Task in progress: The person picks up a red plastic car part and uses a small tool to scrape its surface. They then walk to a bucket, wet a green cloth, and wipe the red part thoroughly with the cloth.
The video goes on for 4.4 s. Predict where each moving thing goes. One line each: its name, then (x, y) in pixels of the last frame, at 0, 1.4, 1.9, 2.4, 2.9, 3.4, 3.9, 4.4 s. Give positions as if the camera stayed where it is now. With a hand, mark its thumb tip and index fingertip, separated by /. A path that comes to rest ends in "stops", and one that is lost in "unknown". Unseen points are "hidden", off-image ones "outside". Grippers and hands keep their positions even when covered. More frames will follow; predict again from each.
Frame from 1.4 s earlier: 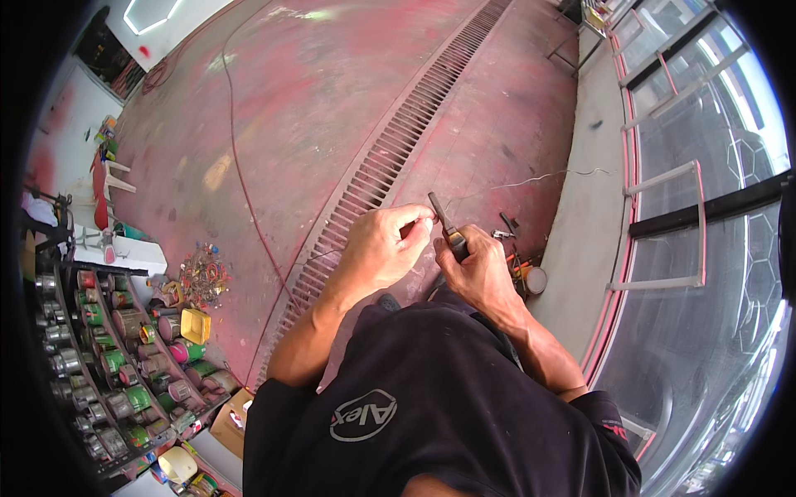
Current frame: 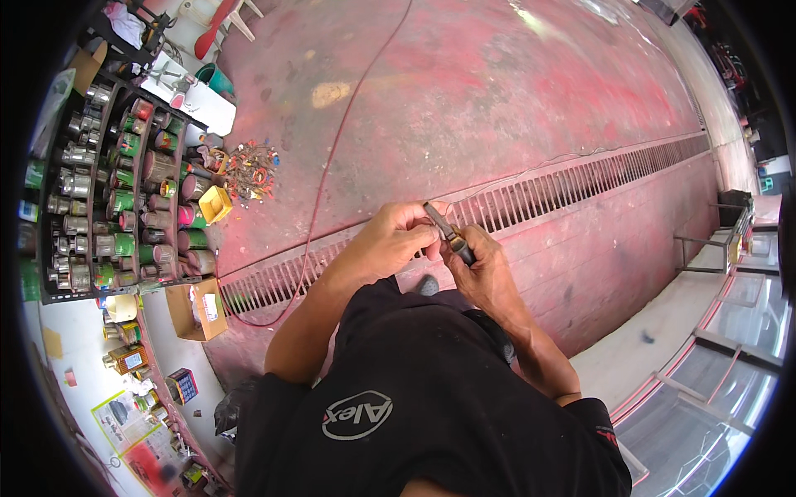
pliers with black and yellow handles: (451, 235) outside outside outside outside outside outside outside
thin metal wire piece: (435, 229) outside outside outside outside outside outside outside
left hand: (434, 231)/(448, 228) outside outside outside outside outside outside outside
right hand: (448, 249)/(458, 250) outside/(354, 1) outside outside outside outside outside outside

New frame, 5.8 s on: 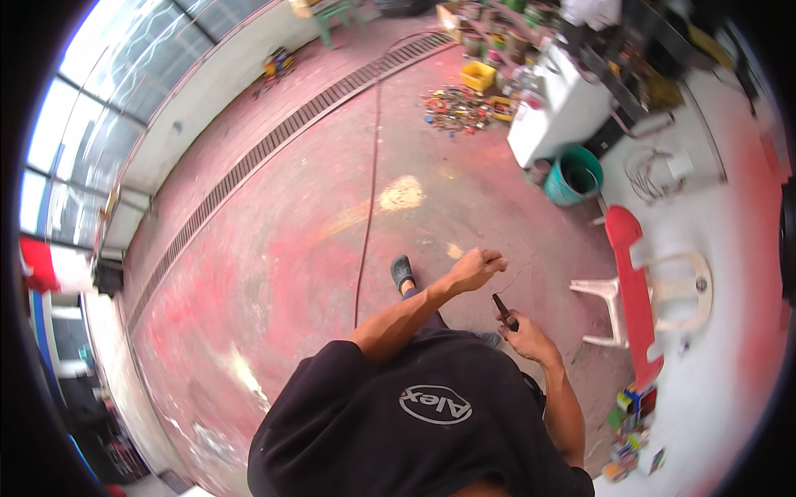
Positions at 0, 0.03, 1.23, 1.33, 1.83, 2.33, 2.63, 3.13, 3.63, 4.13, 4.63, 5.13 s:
pliers with black and yellow handles: (505, 312) (498, 308) (307, 146) (301, 135) (288, 119) hidden hidden hidden hidden hidden hidden hidden
thin metal wire piece: (512, 273) (504, 267) hidden hidden hidden hidden hidden hidden (281, 96) (340, 165) (469, 213) (570, 265)
thin metal wire piece: hidden hidden hidden hidden hidden hidden hidden hidden hidden (344, 188) (483, 223) (599, 302)
left hand: (506, 265)/(500, 273) (493, 256)/(487, 267) (279, 284)/(285, 289) (283, 282)/(288, 288) (274, 222)/(278, 230) (224, 173)/(224, 176) (221, 138)/(222, 146) (252, 73)/(255, 77) (281, 89)/(284, 89) (340, 161)/(346, 164) (466, 208)/(466, 219) (581, 288)/(576, 295)
right hand: (500, 327)/(501, 320) (493, 324)/(493, 316) (304, 148)/(303, 148) (299, 139)/(299, 139) (285, 117)/(286, 120) (247, 44)/(259, 39) (248, 71)/(254, 73) (248, 74)/(254, 69) (281, 99)/(286, 104) (341, 166)/(342, 174) (465, 212)/(462, 224) (591, 318)/(586, 326)

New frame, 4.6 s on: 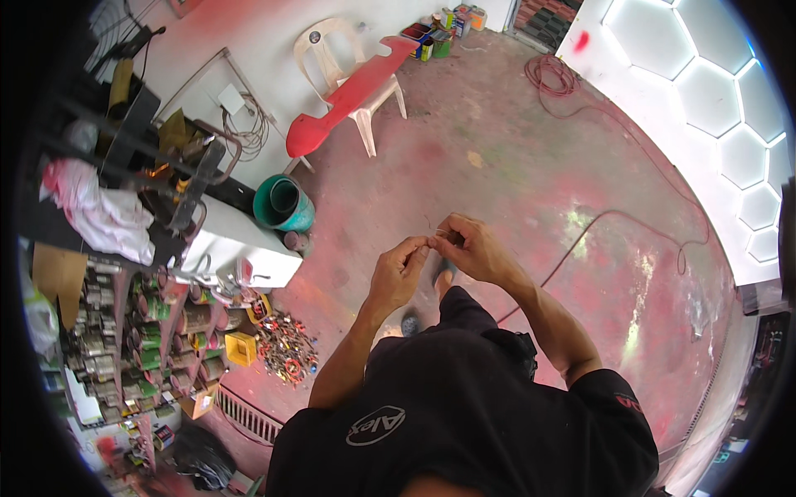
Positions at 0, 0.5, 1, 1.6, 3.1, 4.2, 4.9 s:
red plastic car spoiler: (356, 91) (356, 91) (356, 91) (356, 91) (359, 92) (355, 72) (339, 84)
thin metal wire piece: (429, 242) (403, 140) (387, 78) (347, 57) hidden (391, 126) (333, 136)
thin metal wire piece: (430, 224) (410, 101) (398, 42) (369, 35) (348, 91) stops
left hand: (426, 248)/(432, 243) (409, 124)/(414, 126) (379, 64)/(389, 65) (349, 52)/(354, 53) (418, 117)/(422, 123) (367, 133)/(373, 137) (310, 140)/(312, 144)
right hand: (436, 243)/(444, 240) (428, 101)/(435, 102) (414, 18)/(414, 25) (382, 22)/(379, 30) (366, 90)/(365, 93) (367, 88)/(357, 84) (388, 93)/(371, 91)

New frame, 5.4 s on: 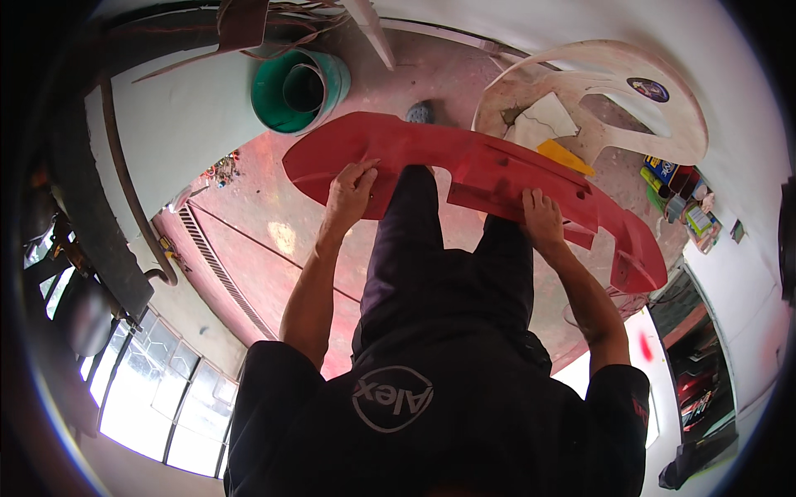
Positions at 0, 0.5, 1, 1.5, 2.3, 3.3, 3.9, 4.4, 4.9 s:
red plastic car spoiler: (491, 171) (478, 146) (472, 124) (421, 133) (376, 212) stops
thin metal wire piece: (354, 205) (307, 226) (365, 155) (385, 156) (385, 157) (385, 157) (389, 166) (388, 179) (386, 179)
left hand: (372, 170)/(376, 160) (374, 175)/(376, 172) (378, 163)/(381, 161) (380, 157)/(383, 152) (385, 160)/(385, 153) (387, 162)/(378, 155) (388, 168)/(393, 158) (387, 178)/(396, 168) (386, 181)/(392, 168)
right hand: (527, 220)/(527, 190) (527, 219)/(528, 184) (521, 191)/(526, 169) (419, 161)/(411, 146) (387, 158)/(393, 154) (388, 156)/(391, 153) (390, 173)/(396, 172) (393, 180)/(378, 175) (387, 184)/(383, 172)

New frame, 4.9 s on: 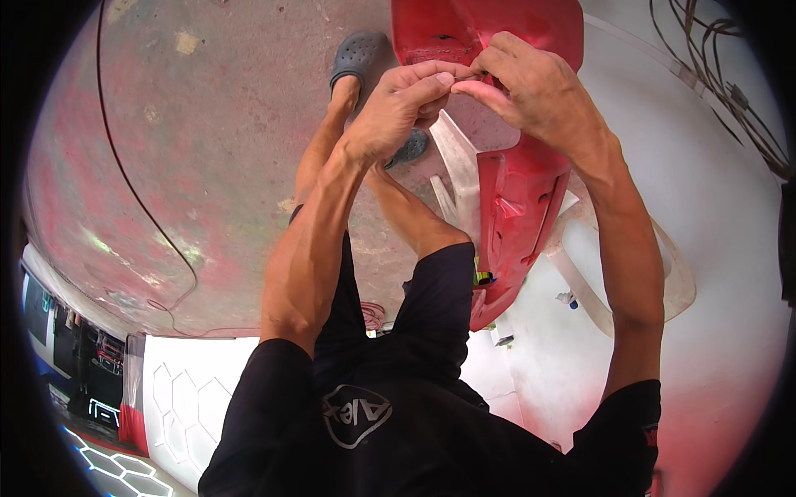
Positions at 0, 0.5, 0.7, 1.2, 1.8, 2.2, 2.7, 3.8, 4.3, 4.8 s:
thin metal wire piece: (460, 78) (464, 78) (478, 74) (485, 73) (480, 76) (486, 72) (489, 72) (481, 81) (473, 81) (480, 88)
left hand: (453, 78)/(472, 77) (461, 83)/(472, 78) (467, 79)/(477, 77) (484, 81)/(484, 72) (476, 78)/(471, 80) (485, 81)/(479, 71) (485, 76)/(487, 68) (468, 92)/(482, 73) (471, 92)/(475, 78) (484, 99)/(474, 78)
right hand: (468, 91)/(486, 74) (474, 50)/(475, 39) (493, 49)/(480, 35) (512, 86)/(492, 59) (510, 87)/(513, 84) (502, 81)/(514, 86) (499, 79)/(498, 75) (484, 90)/(487, 106) (493, 87)/(494, 70) (475, 72)/(483, 61)

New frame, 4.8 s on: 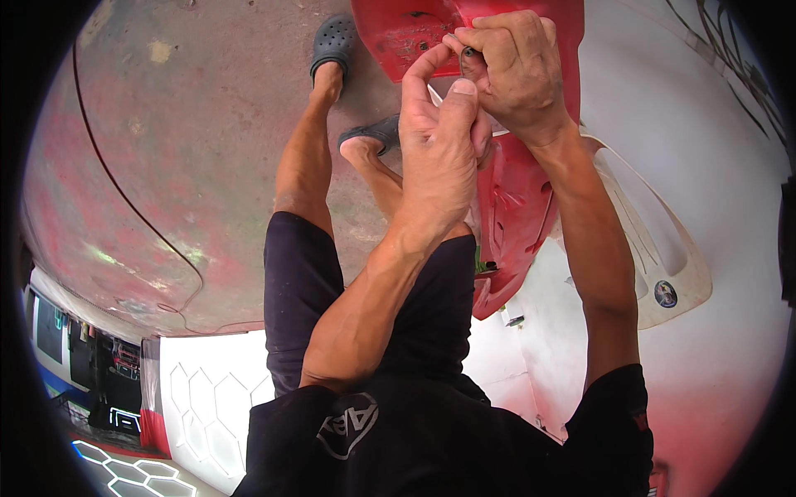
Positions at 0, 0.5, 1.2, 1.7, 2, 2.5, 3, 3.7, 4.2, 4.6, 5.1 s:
thin metal wire piece: (465, 67) (469, 70) (432, 67) (387, 37) (361, 36) (306, 47) (491, 156) hidden hidden hidden hidden
thin metal wire piece: hidden hidden hidden (578, 204) (548, 181) (546, 177) (516, 242) (464, 333) (465, 324) (474, 308) (473, 304)
left hand: (468, 81)/(457, 55) (475, 85)/(467, 78) (426, 104)/(430, 74) (380, 81)/(392, 46) (353, 97)/(336, 62) (302, 131)/(271, 88) (446, 241)/(430, 195) (510, 260)/(510, 257) (459, 319)/(461, 308) (472, 293)/(472, 287) (469, 293)/(472, 292)
right hand: (458, 48)/(466, 35) (454, 45)/(468, 36) (481, 94)/(516, 58) (528, 177)/(561, 174) (546, 197)/(546, 192) (545, 190)/(540, 188) (548, 263)/(556, 260) (448, 330)/(445, 321) (449, 318)/(451, 314) (469, 304)/(469, 296) (465, 297)/(464, 288)

